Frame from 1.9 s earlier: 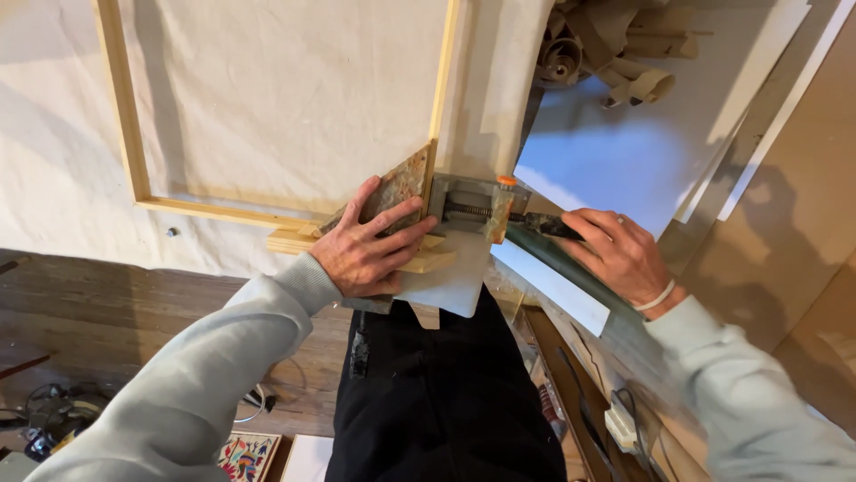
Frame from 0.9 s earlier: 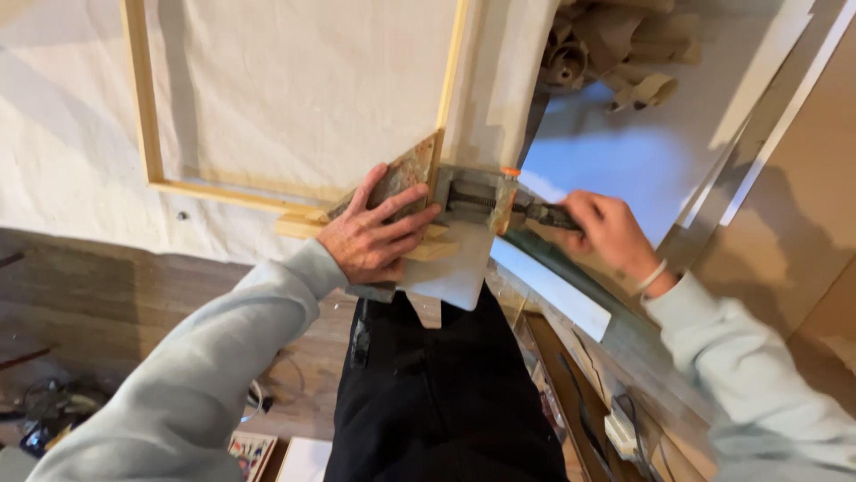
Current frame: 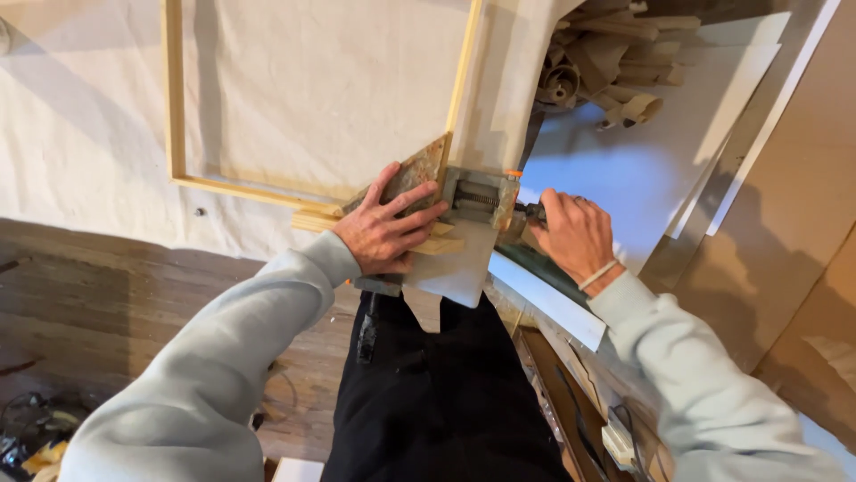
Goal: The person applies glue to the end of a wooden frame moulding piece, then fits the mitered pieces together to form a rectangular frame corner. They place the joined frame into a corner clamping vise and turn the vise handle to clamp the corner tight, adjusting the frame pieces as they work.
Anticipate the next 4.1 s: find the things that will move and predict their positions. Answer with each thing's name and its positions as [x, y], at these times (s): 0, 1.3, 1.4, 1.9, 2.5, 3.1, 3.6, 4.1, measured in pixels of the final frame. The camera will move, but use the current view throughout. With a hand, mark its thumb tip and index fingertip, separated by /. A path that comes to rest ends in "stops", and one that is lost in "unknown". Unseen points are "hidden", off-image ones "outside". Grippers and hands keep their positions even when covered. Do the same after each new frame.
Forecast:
black vise screw handle: [543, 213] [572, 177] stops
black vise screw handle: [365, 340] [365, 340] [365, 340] [398, 304] [394, 308] [396, 315] stops
short mitered wooden block: [321, 221] [321, 221] [321, 221] [321, 221] [321, 221] [321, 221] [376, 197] [363, 192]
L-shaped wooden frame half: [243, 191] [243, 191] [243, 191] [243, 191] [243, 191] [243, 191] outside outside
left hand: [404, 258]/[423, 228] [423, 229]/[437, 200] [424, 227]/[441, 193] [424, 227]/[445, 195] [423, 218]/[443, 188] [356, 161]/[378, 131] [301, 171]/[321, 164] [313, 169]/[333, 164]
right hand: [532, 220]/[547, 204] [493, 280]/[486, 274] [445, 302]/[413, 296] [385, 301]/[377, 311] [397, 315]/[377, 311] [374, 220]/[461, 214] [374, 219]/[442, 208] [378, 217]/[419, 205]

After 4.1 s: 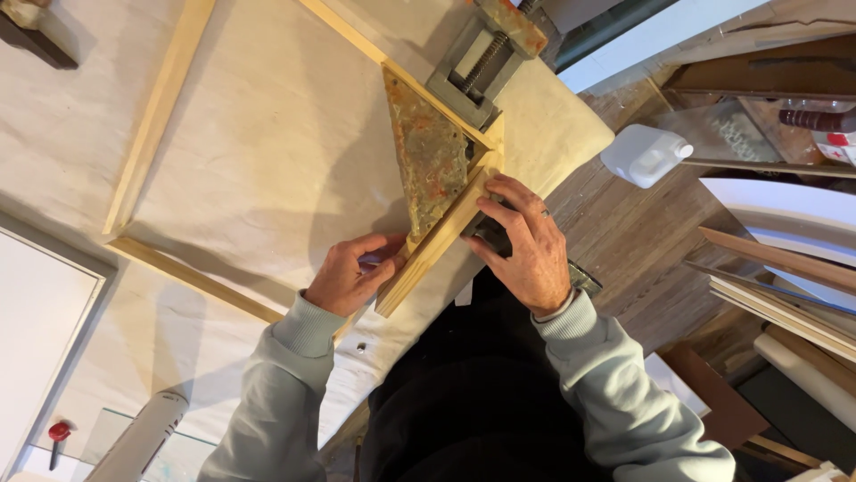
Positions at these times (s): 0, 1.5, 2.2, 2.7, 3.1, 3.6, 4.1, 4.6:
short mitered wooden block: [439, 238] [438, 234] [439, 235] [444, 235] [471, 230] [453, 240] [429, 253] [439, 248]
L-shaped wooden frame half: [205, 284] [192, 284] [191, 283] [197, 285] [233, 303] [255, 306] [243, 307] [218, 292]
L-shaped wooden frame half: [338, 27] [338, 27] [338, 27] [338, 27] [338, 27] [334, 3] [325, 4] [334, 5]
left hand: [394, 262]/[403, 238] [391, 264]/[402, 246] [391, 266]/[402, 246] [393, 267]/[404, 245] [380, 278]/[387, 260] [392, 284]/[398, 266] [391, 285]/[393, 270] [398, 276]/[400, 259]
right hand: [469, 243]/[482, 202] [466, 247]/[479, 200] [467, 248]/[483, 196] [471, 248]/[487, 193] [499, 249]/[523, 199] [516, 206]/[529, 152] [537, 196]/[547, 193] [510, 161]/[531, 150]

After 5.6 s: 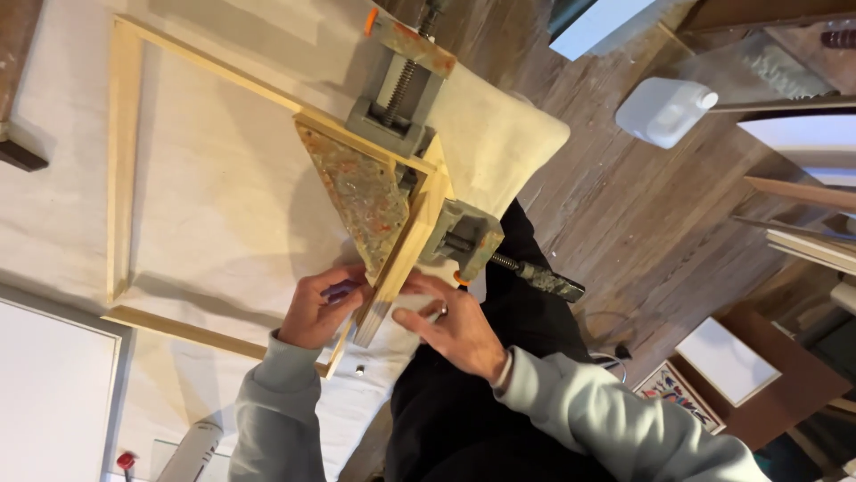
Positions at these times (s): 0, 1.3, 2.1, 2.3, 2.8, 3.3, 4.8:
short mitered wooden block: [403, 258] [408, 262] [408, 262] [408, 262] [408, 262] [408, 262] [425, 237]
L-shaped wooden frame half: [207, 337] [206, 342] [203, 338] [203, 337] [202, 336] [206, 337] [208, 305]
left hand: [366, 294]/[371, 272] [364, 299]/[370, 274] [366, 298]/[372, 274] [367, 299]/[372, 276] [368, 299]/[374, 276] [367, 299]/[373, 278] [408, 266]/[390, 231]
right hand: [399, 319]/[404, 283] [436, 344]/[438, 310] [548, 297]/[545, 267] [556, 286]/[543, 270] [554, 274]/[531, 291] [547, 290]/[546, 268] [436, 257]/[437, 186]

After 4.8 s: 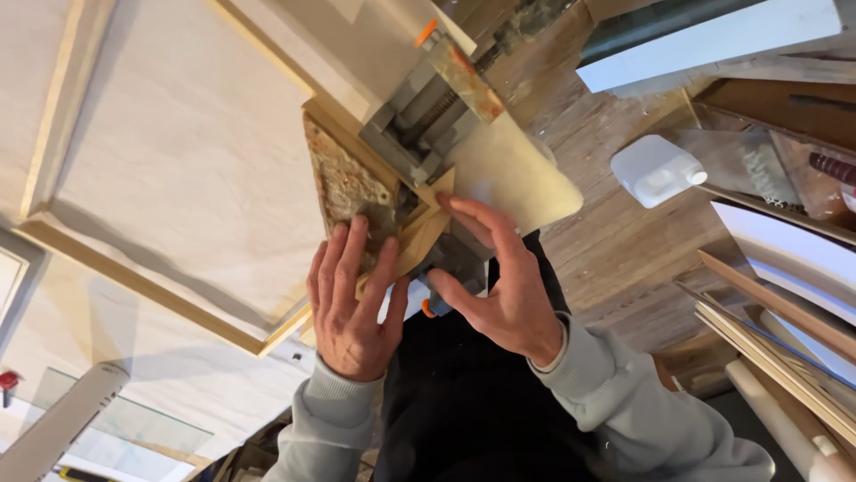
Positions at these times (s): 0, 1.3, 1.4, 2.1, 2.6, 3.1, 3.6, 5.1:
black vise screw handle: hidden [507, 323] [507, 323] [507, 323] [507, 323] [492, 362] [469, 376] [481, 331]
short mitered wooden block: [417, 241] [351, 301] stops
L-shaped wooden frame half: [167, 295] outside outside outside outside outside outside [57, 408]
L-shaped wooden frame half: [267, 47] [251, 47] [246, 40] [235, 157] stops
left hand: [401, 279]/[393, 241] [440, 255]/[424, 188] [441, 247]/[424, 179] [443, 241]/[424, 169] [457, 355]/[431, 334] [507, 369]/[517, 365] [311, 384]/[294, 372] [318, 308]/[326, 292]
right hand: [438, 280]/[458, 206] [444, 182]/[464, 168] [445, 180]/[462, 165] [490, 199]/[510, 191] [574, 225]/[586, 226] [536, 174]/[495, 113] [498, 339]/[505, 327] [479, 316]/[480, 334]

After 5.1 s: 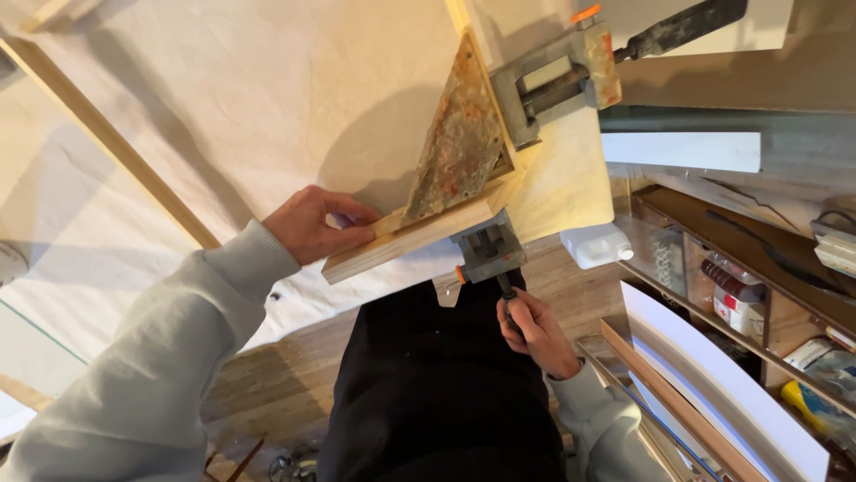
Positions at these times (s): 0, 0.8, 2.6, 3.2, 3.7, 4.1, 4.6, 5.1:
black vise screw handle: [685, 25] [685, 25] [685, 25] [663, 66] [657, 60] [651, 54] [669, 52] [672, 44]
black vise screw handle: [514, 313] [521, 303] [504, 329] stops
L-shaped wooden frame half: [154, 181] [200, 177] [135, 197] [148, 197] [158, 192] stops
right hand: [511, 299]/[503, 318] [503, 297]/[510, 295] [633, 68]/[618, 12] [696, 85]/[702, 52] unknown

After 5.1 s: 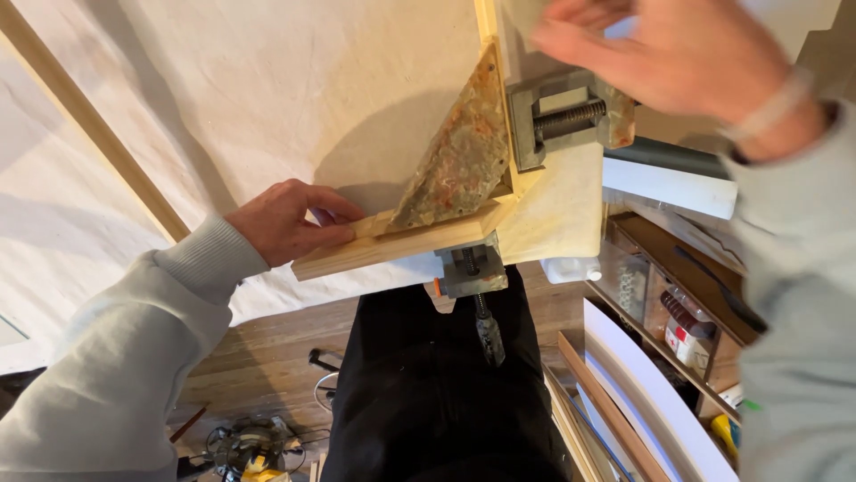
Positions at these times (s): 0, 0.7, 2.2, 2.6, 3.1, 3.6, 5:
black vise screw handle: [703, 78] [730, 67] [730, 67] [730, 67] [730, 67] [730, 67] [648, 81]
L-shaped wooden frame half: [124, 167] [120, 171] [121, 173] [122, 161] [148, 222] stops
L-shaped wooden frame half: [487, 20] [487, 20] [489, 42] [481, 20] [457, 13] outside outside
left hand: [350, 233]/[357, 223] [343, 231]/[350, 218] [344, 224]/[355, 210] [343, 226]/[355, 211] [455, 240]/[479, 209] [491, 237]/[500, 199] [471, 241]/[484, 200]
right hand: [548, 44]/[562, 28] [531, 33]/[549, 17] [514, 179]/[540, 180] [512, 181]/[537, 184] [511, 183]/[536, 181] [507, 178]/[536, 175] [635, 105]/[650, 64]

